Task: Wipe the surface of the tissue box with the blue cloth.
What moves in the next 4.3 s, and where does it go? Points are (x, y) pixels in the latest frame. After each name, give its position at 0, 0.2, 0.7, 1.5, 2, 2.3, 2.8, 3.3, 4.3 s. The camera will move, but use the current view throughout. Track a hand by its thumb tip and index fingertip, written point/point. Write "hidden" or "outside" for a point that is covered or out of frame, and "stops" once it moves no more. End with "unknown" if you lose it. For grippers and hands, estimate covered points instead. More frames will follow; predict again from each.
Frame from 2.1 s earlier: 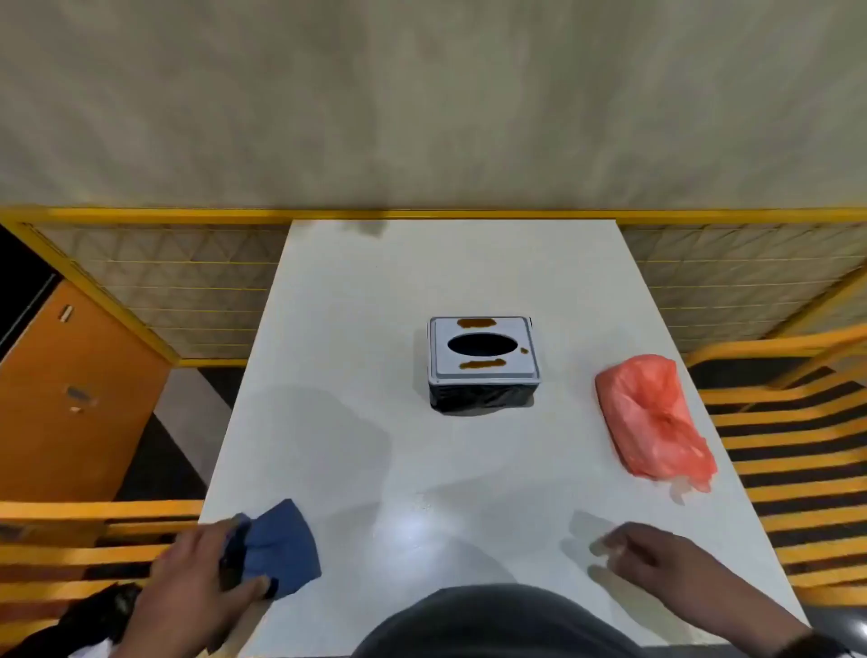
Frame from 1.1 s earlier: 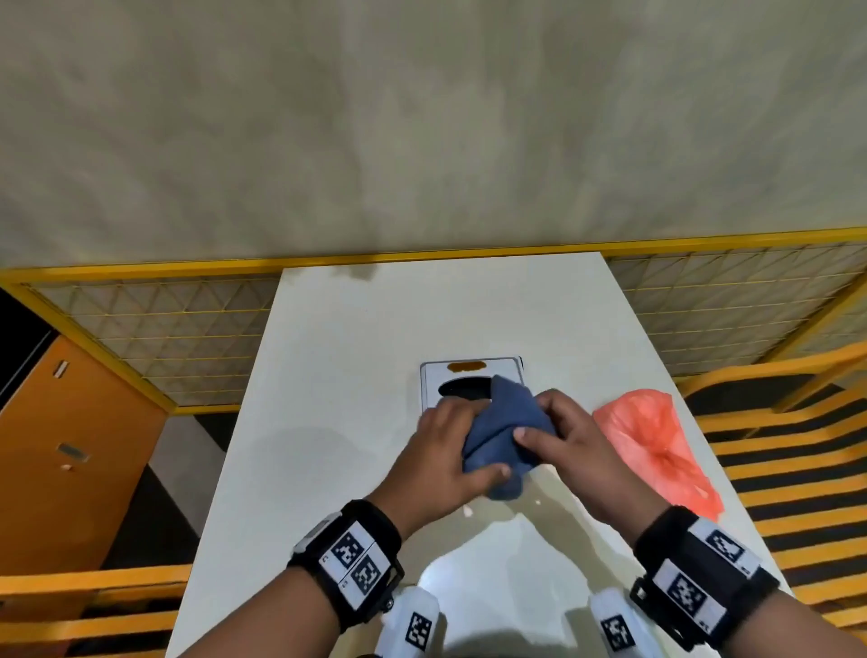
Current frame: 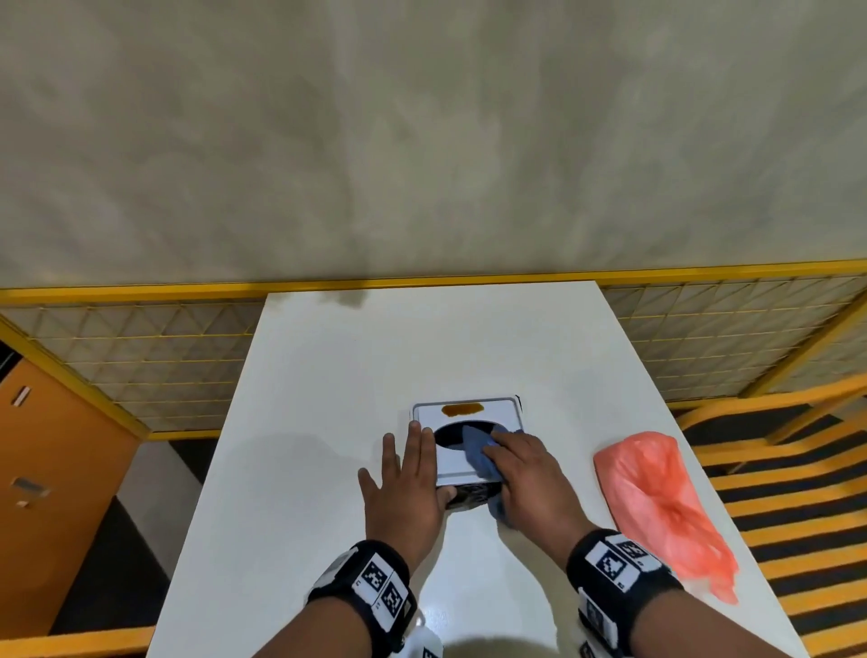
black tissue box with white lid: (461, 448) (461, 448) (461, 448) (471, 456) (469, 439) (468, 450) (447, 446) (453, 450) (443, 475)
blue cloth: (484, 454) (504, 447) (493, 451) (511, 480) (569, 471) (568, 488) (487, 454) (453, 396) (461, 444)
left hand: (448, 484)/(423, 431) (447, 484)/(424, 432) (441, 484)/(422, 432) (416, 485)/(425, 424) (529, 521)/(489, 496) (486, 523)/(471, 494) (484, 529)/(463, 491) (486, 573)/(465, 513) (438, 531)/(455, 502)
right hand: (515, 502)/(491, 472) (535, 477)/(507, 451) (527, 481)/(498, 460) (535, 512)/(508, 493) (585, 464)/(573, 433) (577, 473)/(566, 444) (512, 492)/(483, 472) (470, 401)/(460, 402) (492, 459)/(465, 447)

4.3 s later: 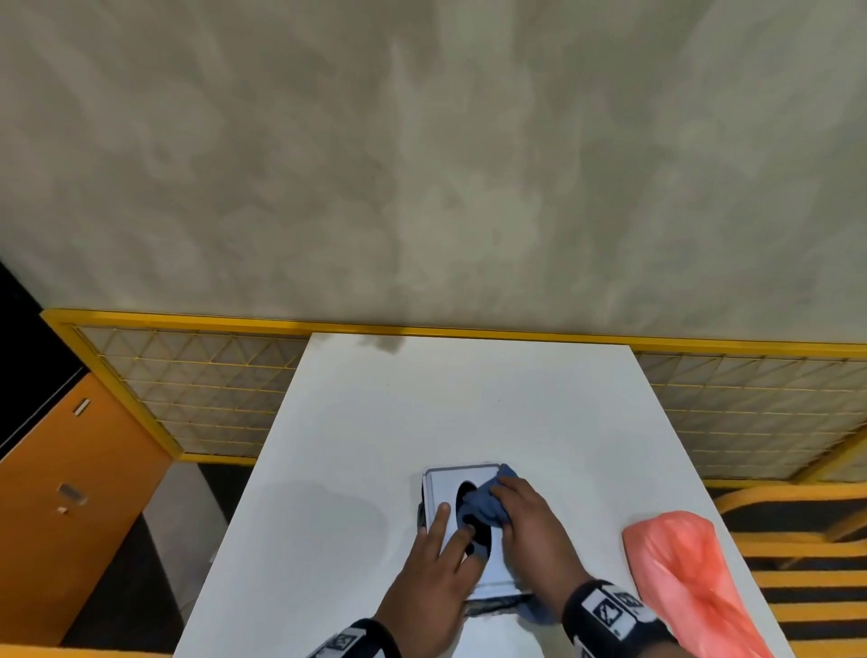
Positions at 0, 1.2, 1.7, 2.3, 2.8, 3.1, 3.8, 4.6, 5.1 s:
black tissue box with white lid: (467, 532) (483, 549) hidden hidden (473, 558) (463, 573) (471, 563) (480, 583) (462, 599)
blue cloth: (486, 502) (504, 539) (454, 557) (454, 489) (510, 477) (448, 548) (462, 474) (485, 555) (509, 592)
left hand: (457, 592)/(476, 562) (479, 625)/(462, 568) unknown
right hand: (516, 521)/(490, 505) (512, 569)/(490, 532) (470, 596)/(446, 562) (483, 511)/(459, 485) (521, 478)/(505, 461) (476, 574)/(443, 542) (477, 482)/(464, 473) (503, 583)/(484, 541) (496, 523)/(489, 525)

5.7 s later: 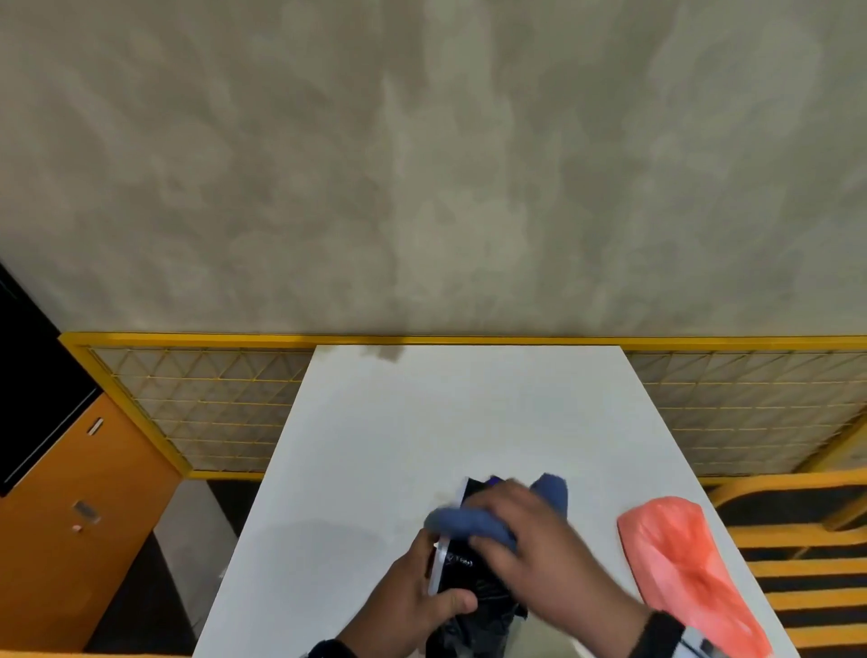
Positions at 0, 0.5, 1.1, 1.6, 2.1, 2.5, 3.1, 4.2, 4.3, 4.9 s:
black tissue box with white lid: (474, 577) (479, 581) (490, 574) (469, 631) (460, 648) (464, 640) (476, 646) outside (486, 642) (477, 652)
blue cloth: (474, 524) (472, 498) (545, 490) (498, 589) (490, 553) (533, 513) (485, 557) (517, 591) (533, 563) (485, 622)
left hand: (469, 591)/(464, 536) (474, 605)/(465, 539) (477, 549)/(441, 559) (448, 623)/(453, 598) outside/(446, 619) outside/(418, 598) outside/(439, 617) outside/(466, 633) outside/(474, 607) (438, 655)/(478, 573)
right hand: (477, 541)/(461, 524) (486, 509)/(481, 501) (547, 481)/(544, 466) (500, 624)/(486, 578) (500, 562)/(491, 551) (540, 510)/(527, 492) (501, 569)/(484, 560) (503, 544)/(491, 538) (523, 517)/(509, 498) (496, 633)/(474, 599)

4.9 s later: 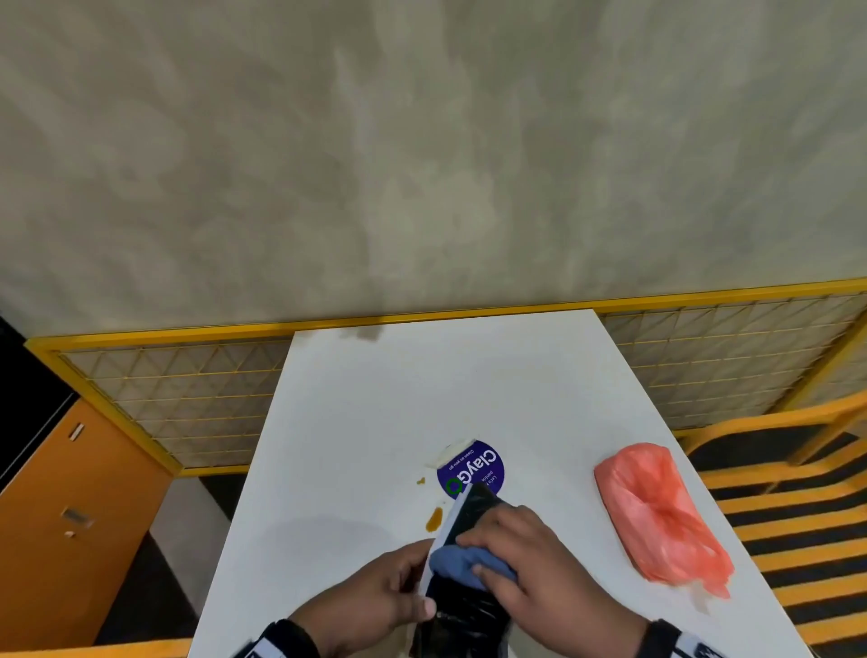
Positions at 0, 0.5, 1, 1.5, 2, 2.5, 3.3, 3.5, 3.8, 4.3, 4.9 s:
black tissue box with white lid: (463, 594) (476, 570) (466, 588) (467, 566) (459, 519) (470, 525) (475, 584) (482, 584) (472, 590) (475, 589) (479, 579)
blue cloth: (467, 564) (505, 489) (469, 541) (540, 531) (548, 613) (566, 610) (570, 623) (576, 600) (474, 566) (467, 538) (493, 580)
left hand: (428, 601)/(461, 524) (434, 596)/(463, 534) (433, 607)/(463, 558) (424, 593)/(449, 526) (428, 615)/(434, 534) (438, 597)/(414, 494) outside/(412, 528) outside/(414, 529) (477, 650)/(433, 507) (473, 657)/(441, 520) outside/(436, 517)
right hand: (478, 573)/(455, 544) (511, 494)/(493, 487) (481, 555)/(458, 535) (533, 487)/(522, 487) (534, 514)/(517, 523) (535, 525)/(544, 532) (526, 552)/(530, 551) (545, 536)/(544, 523) (492, 614)/(473, 566) (500, 579)/(471, 545) (514, 629)/(484, 593)

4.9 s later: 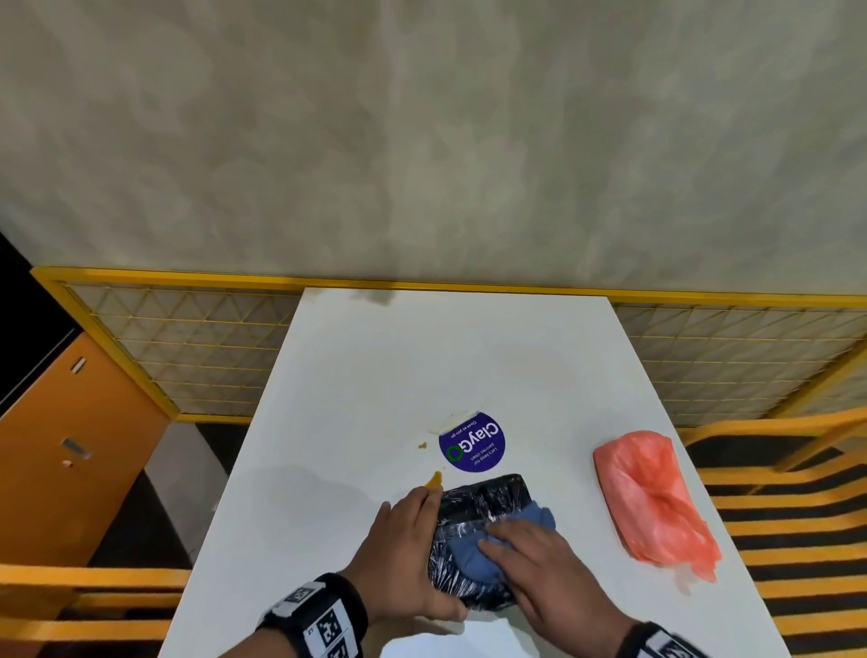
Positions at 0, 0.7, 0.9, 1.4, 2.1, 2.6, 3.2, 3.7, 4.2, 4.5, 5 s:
black tissue box with white lid: (477, 540) (477, 524) (479, 523) (484, 544) (489, 550) (481, 547) (489, 542) (476, 534) (487, 539) (483, 526) (423, 457)
blue cloth: (490, 543) (518, 535) (520, 541) (516, 506) (503, 463) (500, 531) (507, 465) (498, 545) (518, 508) (570, 506) (539, 496)
left hand: (466, 611)/(439, 478) (465, 614)/(432, 479) (458, 609)/(435, 482) (467, 617)/(433, 473) (462, 614)/(433, 475) (465, 616)/(435, 477) (465, 608)/(434, 472) (460, 612)/(436, 473) (468, 610)/(436, 475) (458, 571)/(425, 466) (344, 443)/(398, 478)
right hand: (507, 589)/(481, 554) (468, 598)/(447, 576) (455, 603)/(439, 582) (545, 536)/(521, 508) (522, 475)/(503, 457) (517, 554)/(502, 533) (525, 473)/(514, 463) (514, 566)/(496, 548) (537, 528)/(524, 504) (587, 492)/(579, 471) (551, 471)/(546, 455)

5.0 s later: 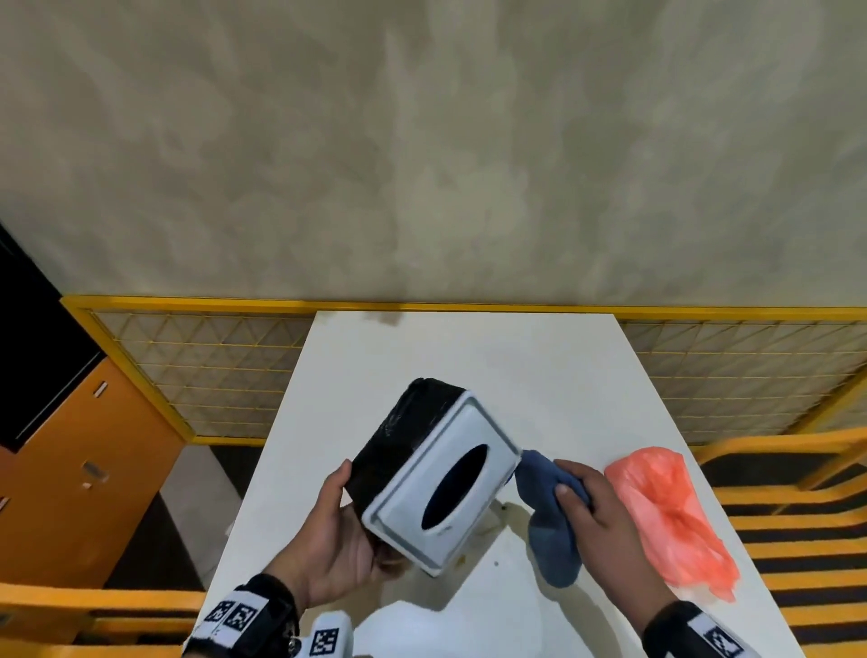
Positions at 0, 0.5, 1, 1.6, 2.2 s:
black tissue box with white lid: (433, 475) (410, 477) (407, 463) (415, 492) (407, 486)
blue cloth: (549, 513) (515, 474) (416, 509) (502, 449) (496, 490)
left hand: (356, 461)/(409, 497) (327, 479)/(403, 516) (338, 487)/(420, 512) (337, 495)/(426, 541) (313, 450)/(364, 459)
right hand: (560, 488)/(554, 472) (525, 470)/(522, 448) (440, 517)/(426, 502) (505, 425)/(508, 411) (497, 452)/(501, 434)

